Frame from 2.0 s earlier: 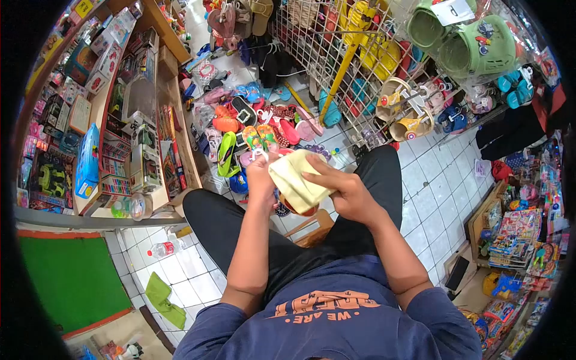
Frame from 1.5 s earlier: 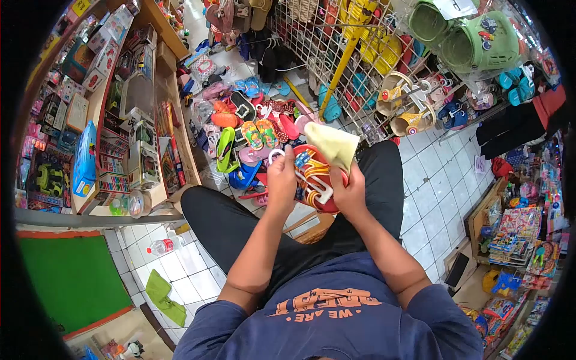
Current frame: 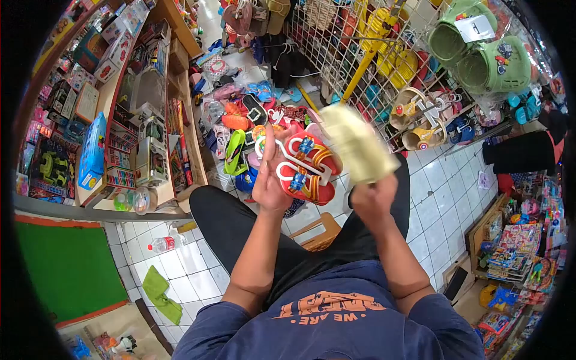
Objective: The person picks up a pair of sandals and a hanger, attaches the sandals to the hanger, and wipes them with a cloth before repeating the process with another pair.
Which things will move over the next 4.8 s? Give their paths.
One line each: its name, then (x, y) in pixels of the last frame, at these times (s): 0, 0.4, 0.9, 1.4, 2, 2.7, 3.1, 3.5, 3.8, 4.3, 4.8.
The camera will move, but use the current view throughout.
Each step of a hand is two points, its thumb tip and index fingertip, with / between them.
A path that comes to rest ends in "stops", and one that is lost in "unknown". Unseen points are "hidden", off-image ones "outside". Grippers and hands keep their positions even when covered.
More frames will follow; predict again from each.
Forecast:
red children's sandals on white hanger: (308, 167) (301, 155) (290, 167) (268, 160) (261, 158) (263, 156) (248, 162) (307, 182) (319, 183) (326, 180) (337, 196)
pale yellow cloth: (357, 144) (301, 190) (358, 157) (317, 182) (290, 205) (278, 181) (311, 176) (361, 152) stops
left hand: (265, 163)/(271, 125) (254, 169)/(267, 133) (247, 157)/(254, 123) (238, 151)/(226, 134) (223, 150)/(219, 133) (234, 148)/(227, 135) (216, 146)/(205, 134) (306, 162)/(305, 140) (321, 166)/(321, 146) (327, 162)/(327, 143) (301, 161)/(325, 125)
right hand: (360, 167)/(361, 146) (322, 208)/(296, 191) (353, 182)/(353, 159) (335, 195)/(328, 180) (325, 212)/(298, 203) (311, 199)/(283, 181) (336, 189)/(328, 176) (367, 142)/(371, 137) (370, 145)/(378, 141) (366, 143)/(375, 141) (362, 146)/(377, 142)

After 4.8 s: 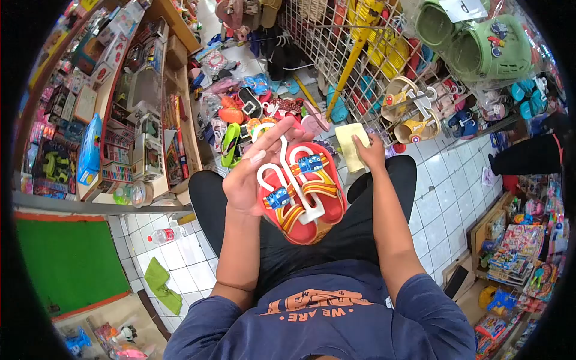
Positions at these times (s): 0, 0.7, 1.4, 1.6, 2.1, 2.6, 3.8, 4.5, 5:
red children's sandals on white hanger: (301, 191) (276, 215) (294, 241) (268, 178) (271, 182) (292, 184) (221, 183) (181, 219) (193, 209)
pale yellow cloth: (353, 146) (354, 144) (294, 184) (293, 204) (347, 159) (352, 150) (353, 149) (353, 149) hidden
left hand: (260, 156)/(292, 118) (211, 197)/(243, 135) (216, 159)/(262, 140) (203, 162)/(259, 151) (249, 152)/(258, 133) (275, 153)/(293, 149) (207, 167)/(226, 156) (166, 193)/(168, 185) (193, 204)/(188, 183)
right hand: (354, 138)/(370, 134) (352, 145)/(366, 142) (308, 213)/(289, 194) (301, 241)/(277, 229) (342, 176)/(344, 156) (352, 143)/(358, 137) (229, 180)/(231, 156) (174, 205)/(174, 192) (188, 175)/(191, 172)

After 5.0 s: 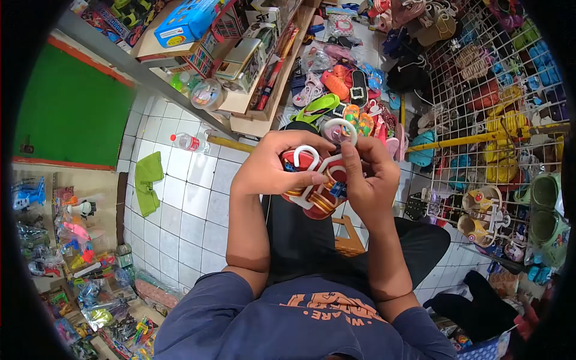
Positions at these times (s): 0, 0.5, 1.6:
red children's sandals on white hanger: (318, 183) (333, 172) (394, 194)
left hand: (323, 180)/(328, 150) (342, 179)/(343, 141) (391, 158)/(388, 158)
right hand: (345, 147)/(345, 145) (349, 150)/(350, 145) (423, 175)/(427, 165)

